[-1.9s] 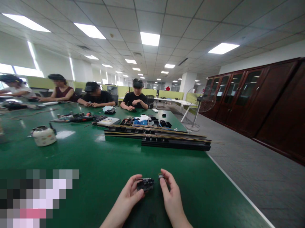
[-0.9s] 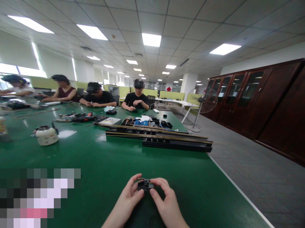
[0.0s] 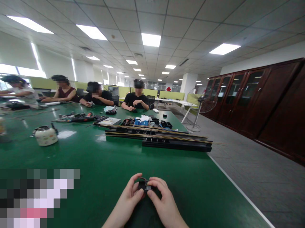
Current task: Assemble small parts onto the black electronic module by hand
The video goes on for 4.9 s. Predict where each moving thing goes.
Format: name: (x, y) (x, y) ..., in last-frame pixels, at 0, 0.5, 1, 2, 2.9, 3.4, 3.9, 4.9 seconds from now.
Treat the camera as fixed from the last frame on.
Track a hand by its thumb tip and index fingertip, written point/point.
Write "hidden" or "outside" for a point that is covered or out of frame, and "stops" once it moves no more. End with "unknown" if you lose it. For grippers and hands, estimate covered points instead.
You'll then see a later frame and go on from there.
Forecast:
black electronic module: (144, 186) (144, 185) (146, 185) (148, 188) (142, 192) stops
small metallic part: (148, 187) (147, 188) (147, 185) (149, 186) (143, 190) (144, 193) (145, 194) (165, 179)
left hand: (143, 187)/(142, 175) (143, 187)/(142, 176) (142, 185)/(141, 178) (146, 191)/(146, 184) (141, 196)/(142, 192) (144, 199)/(143, 192) (143, 201)/(143, 190) (141, 198)/(142, 188)
right hand: (149, 191)/(147, 186) (149, 192)/(147, 187) (151, 190)/(151, 176) (154, 188)/(154, 179) (149, 190)/(149, 183) (147, 194)/(145, 187) (146, 196)/(143, 191) (164, 182)/(165, 173)

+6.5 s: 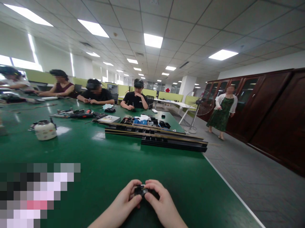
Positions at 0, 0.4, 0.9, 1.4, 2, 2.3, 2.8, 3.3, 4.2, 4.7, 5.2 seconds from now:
small metallic part: (145, 191) (145, 190) (146, 187) (145, 189) (145, 192) (146, 191) (153, 182) (163, 176) (168, 174) (154, 185) (145, 192)
left hand: (144, 194)/(144, 186) (143, 193)/(143, 186) (142, 196)/(142, 179) (144, 197)/(144, 186) stops
right hand: (145, 194)/(143, 190) (146, 196)/(145, 183) (148, 193)/(148, 181) (148, 194)/(148, 181) (146, 194)/(144, 188) (146, 193)/(144, 188) (153, 183)/(151, 178) (163, 176)/(163, 170) (167, 177)/(166, 170) (154, 185)/(152, 180) (145, 196)/(143, 189)

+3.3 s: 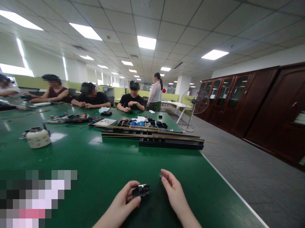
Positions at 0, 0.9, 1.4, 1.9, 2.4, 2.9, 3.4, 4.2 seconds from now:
small metallic part: (161, 175) (165, 174) (152, 185) (143, 193) (143, 193) (143, 194) (143, 191) (143, 188)
right hand: (161, 176)/(161, 170) (164, 176)/(164, 170) (152, 185)/(150, 180) (144, 197)/(142, 190) (144, 199)/(141, 189) (144, 199)/(142, 189) (147, 195)/(146, 182) (148, 190)/(148, 181)

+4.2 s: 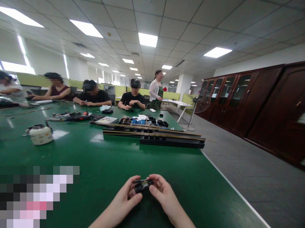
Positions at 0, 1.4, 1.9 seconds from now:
left hand: (141, 193)/(141, 178) (143, 195)/(143, 184) (143, 196)/(143, 185)
right hand: (150, 187)/(149, 178) (145, 193)/(143, 186) (145, 193)/(143, 187)

